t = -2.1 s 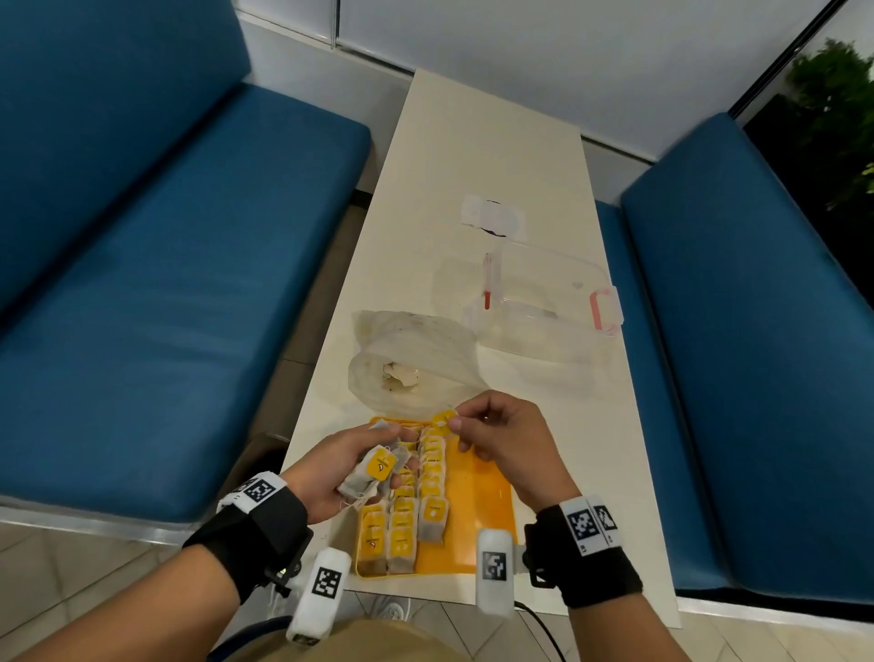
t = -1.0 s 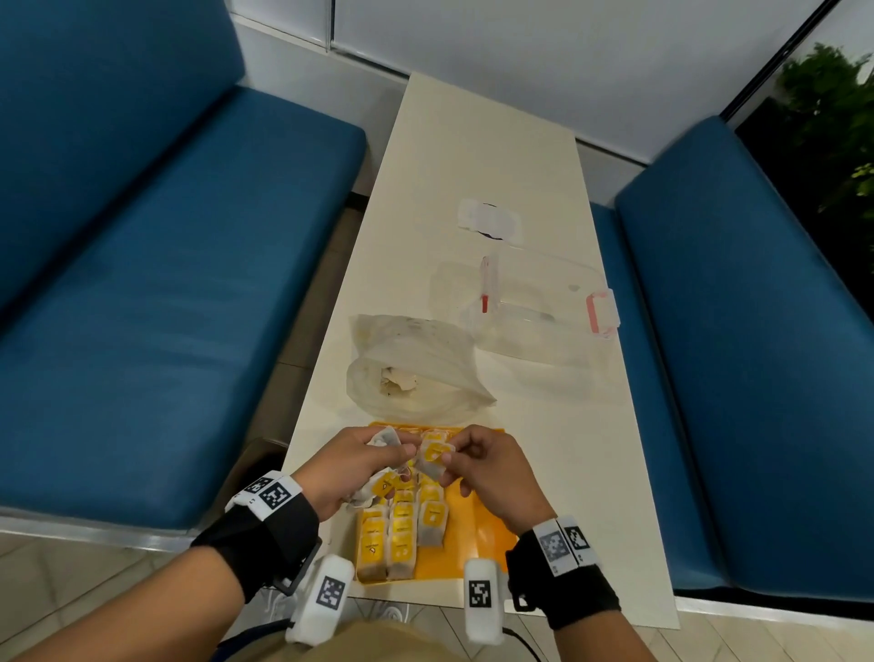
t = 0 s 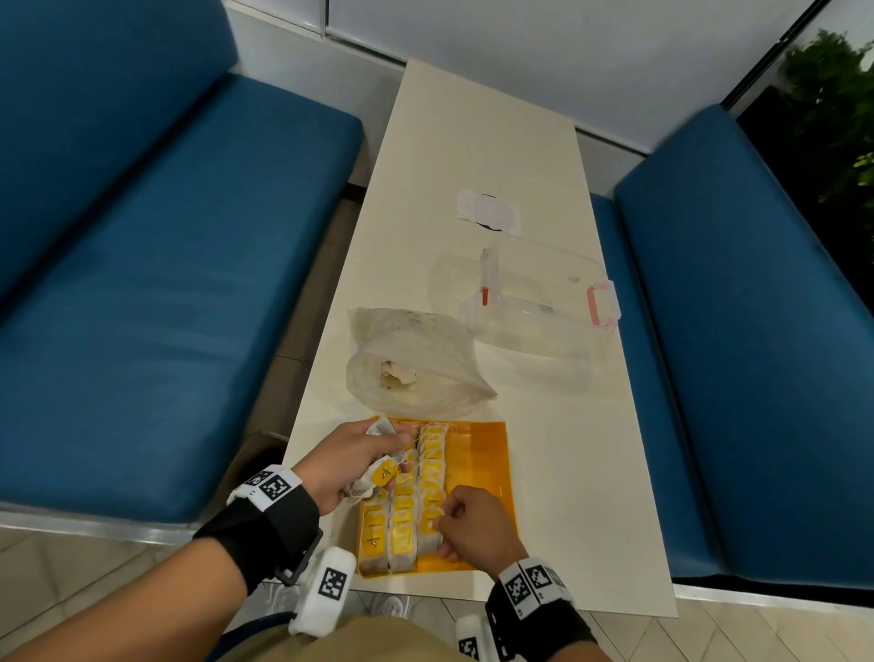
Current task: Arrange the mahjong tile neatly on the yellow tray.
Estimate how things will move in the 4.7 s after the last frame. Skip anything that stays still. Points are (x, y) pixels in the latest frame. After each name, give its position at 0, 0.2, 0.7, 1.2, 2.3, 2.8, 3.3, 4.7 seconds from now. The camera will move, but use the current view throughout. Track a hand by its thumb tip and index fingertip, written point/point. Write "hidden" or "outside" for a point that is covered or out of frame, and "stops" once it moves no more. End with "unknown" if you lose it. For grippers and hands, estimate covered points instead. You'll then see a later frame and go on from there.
handful of yellow-and-white tiles: (377, 461) (377, 461) (379, 460) (378, 464) (395, 444) (373, 441) (372, 442) (378, 478)
yellow-and-white tile: (384, 472) (383, 472) (390, 464) (403, 447) (439, 460) (439, 544) (430, 543) (429, 541)
left hand: (409, 436)/(415, 433) (410, 434)/(416, 433) (410, 433)/(422, 432) (414, 428)/(427, 431) (424, 455)/(423, 455) (401, 451)/(402, 448) (400, 448)/(401, 440) (399, 390)/(419, 448)
right hand: (439, 522)/(444, 521) (440, 515)/(444, 516) (415, 469)/(419, 448) (418, 448)/(420, 444) (447, 459)/(451, 458) (445, 544)/(449, 537) (438, 537)/(443, 525) (376, 459)/(387, 441)

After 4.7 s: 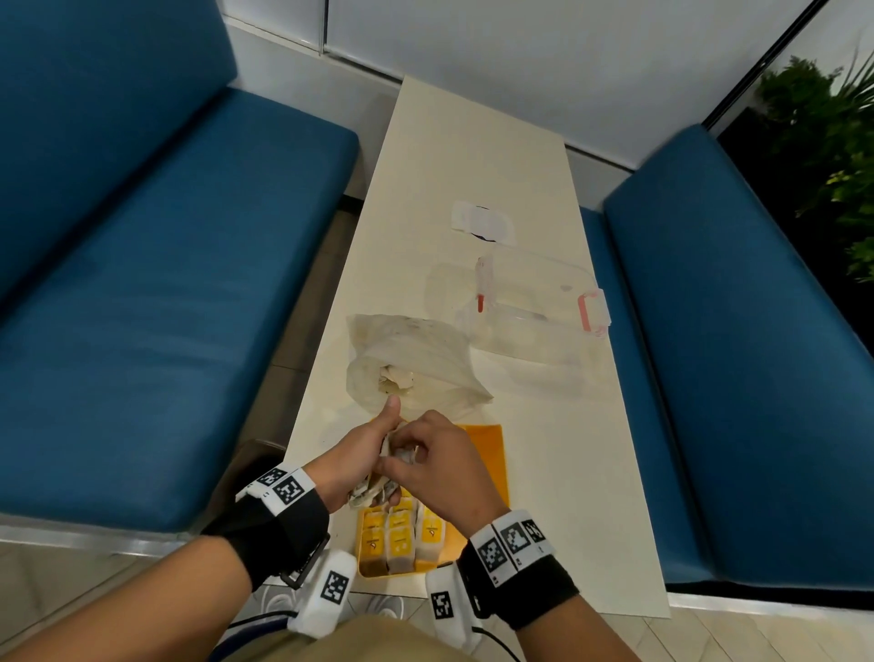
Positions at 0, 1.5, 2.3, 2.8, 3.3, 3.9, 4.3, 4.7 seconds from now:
handful of yellow-and-white tiles: (378, 478) (388, 438) (368, 451) (372, 476) (372, 475) (367, 476) hidden hidden
yellow-and-white tile: (404, 455) (425, 437) (427, 559) (424, 560) (422, 567) stops
yellow-and-white tile: hidden hidden hidden hidden (392, 459) (427, 446) (431, 453) (444, 448)
left hand: (399, 392)/(419, 449) (429, 445)/(429, 447) (398, 452)/(397, 441) (400, 440)/(399, 450) (391, 401)/(414, 443) (398, 415)/(408, 442) (439, 471)/(440, 436) (400, 450)/(385, 434)
right hand: (377, 459)/(387, 441) (432, 432)/(435, 434) (440, 552)/(436, 544) (418, 564)/(440, 505) (395, 487)/(397, 459) (451, 435)/(444, 439) (454, 447)/(445, 450) (466, 443)/(454, 446)

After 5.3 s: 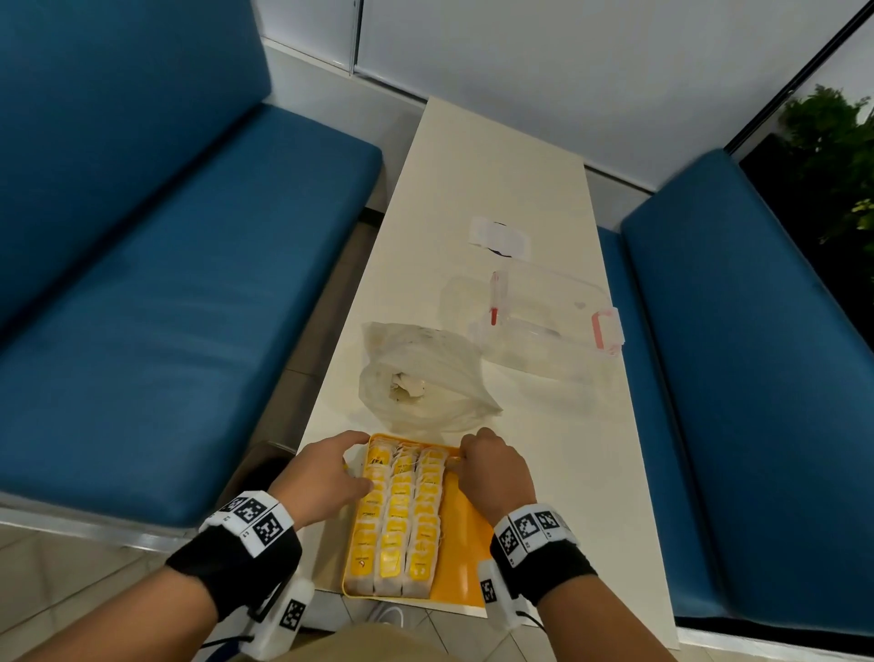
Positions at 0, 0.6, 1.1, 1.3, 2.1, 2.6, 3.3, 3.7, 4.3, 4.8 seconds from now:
handful of yellow-and-white tiles: hidden hidden (352, 469) (371, 471) hidden hidden hidden hidden hidden hidden
yellow-and-white tile: hidden hidden (377, 458) (398, 458) (422, 438) (424, 438) (448, 453) (458, 478) (455, 473) (454, 470)
left hand: (373, 479)/(375, 434) (373, 481)/(373, 436) (375, 403)/(388, 438) (392, 404)/(410, 435) (418, 445)/(416, 444) (423, 446)/(424, 432) (414, 449)/(407, 434) (381, 460)/(381, 432) (379, 463)/(382, 435) (384, 427)/(377, 434)
right hand: (451, 453)/(464, 455) (462, 452)/(464, 445) (435, 450)/(434, 447) (414, 447)/(404, 437) (416, 452)/(432, 447) (432, 441)/(431, 437) (459, 445)/(449, 442) (472, 475)/(463, 475) (477, 456)/(473, 460) (470, 455)/(478, 460)

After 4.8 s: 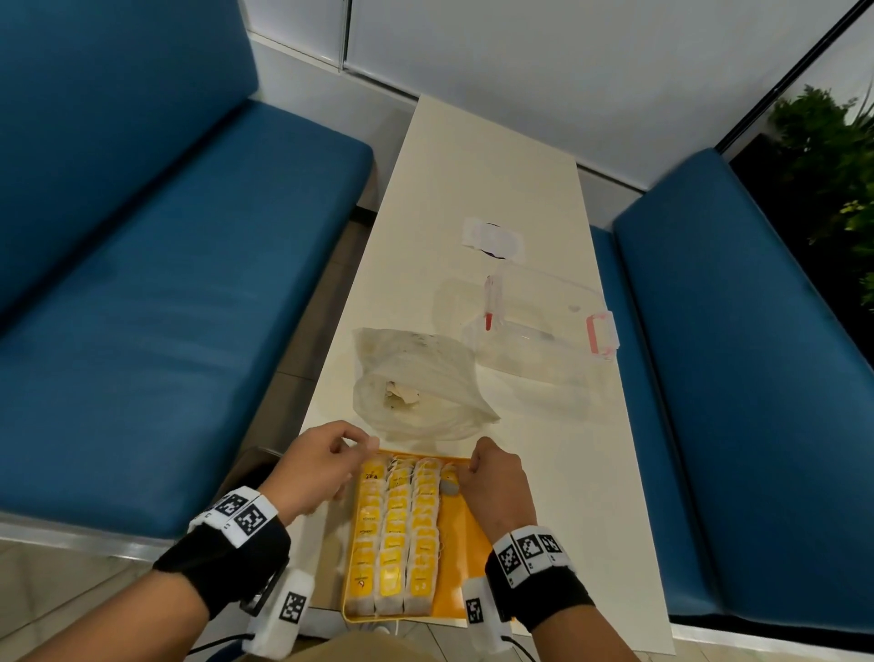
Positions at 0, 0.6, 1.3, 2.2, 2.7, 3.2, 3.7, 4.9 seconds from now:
handful of yellow-and-white tiles: hidden (366, 476) (364, 478) (356, 482) (347, 452) (348, 459) (347, 459) (340, 493)
yellow-and-white tile: hidden hidden (409, 459) (444, 462) (460, 501) (449, 496) (447, 492) hidden
left hand: (377, 439)/(370, 446) (387, 412)/(404, 444) (408, 423)/(427, 451) (390, 461)/(398, 455) (383, 470)/(356, 466) (373, 479)/(368, 456) (370, 479)/(369, 455) (404, 429)/(405, 459)
right hand: (466, 465)/(474, 470) (391, 490)/(376, 464) (424, 442)/(423, 436) (447, 460)/(454, 461) (476, 503)/(469, 497) (457, 493)/(458, 482) (461, 484)/(456, 484) (407, 454)/(406, 442)

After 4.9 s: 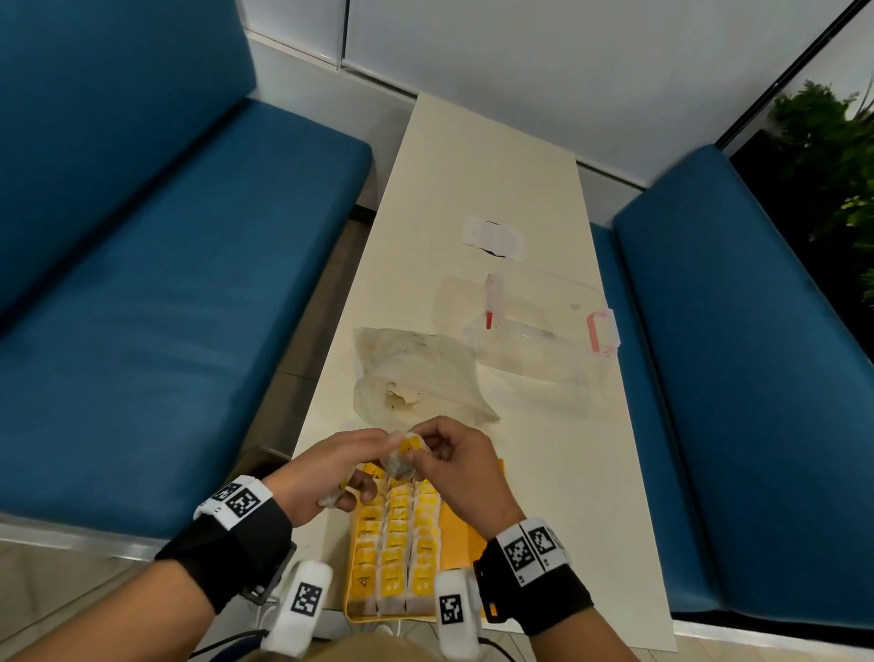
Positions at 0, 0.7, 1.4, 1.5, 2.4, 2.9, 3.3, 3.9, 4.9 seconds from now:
yellow-and-white tile: (406, 452) (412, 439) (457, 503) (454, 506) (449, 498) hidden hidden hidden hidden
yellow-and-white tile: hidden (383, 426) (383, 441) (386, 440) (387, 468) (418, 469) (425, 468) (461, 505) (447, 512)
left hand: (405, 429)/(406, 459) (387, 426)/(377, 440) (381, 438)/(378, 446) (377, 439)/(378, 446) (378, 464)/(385, 467) (414, 469)/(415, 469) (419, 469)/(418, 464) (375, 479)/(366, 451) (373, 476)/(374, 448)
right hand: (409, 453)/(407, 441) (421, 442)/(428, 444) (475, 491)/(463, 489) (473, 495)/(460, 491) (459, 480)/(456, 476) (418, 478)/(422, 460) (432, 470)/(433, 471) (475, 501)/(471, 498) (462, 501)/(456, 495)

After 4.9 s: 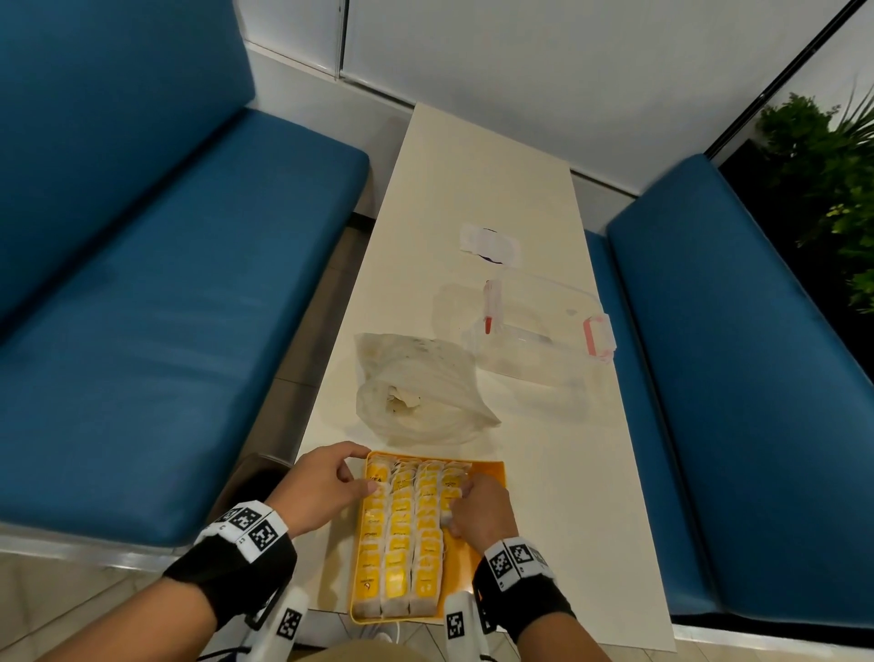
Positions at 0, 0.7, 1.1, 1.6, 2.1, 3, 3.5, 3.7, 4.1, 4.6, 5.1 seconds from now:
translucent plastic bag: (422, 389) (422, 389) (422, 389) (422, 389) (422, 389) (422, 389) (422, 389) (422, 389) (422, 389) (420, 361) (401, 353)
yellow-and-white tile: hidden hidden (397, 458) (432, 461) (444, 481) (463, 513) (452, 526) (450, 525) (451, 526) (451, 526) hidden
left hand: (377, 480)/(376, 451) (381, 399)/(415, 401) (391, 457)/(401, 447) (395, 445)/(398, 433) (431, 459)/(435, 446) (380, 486)/(373, 452) (377, 486)/(375, 455) (379, 486)/(377, 454) (380, 440)/(357, 411) (367, 360)/(360, 370) (406, 372)/(408, 366)
right hand: (464, 504)/(458, 497) (379, 472)/(381, 472) (409, 456)/(414, 460) (437, 455)/(441, 465) (425, 444)/(426, 448) (472, 503)/(472, 502) (463, 520)/(456, 511) (464, 517)/(458, 513) (461, 473)/(480, 468) (480, 373)/(486, 359) (434, 380)/(432, 357)

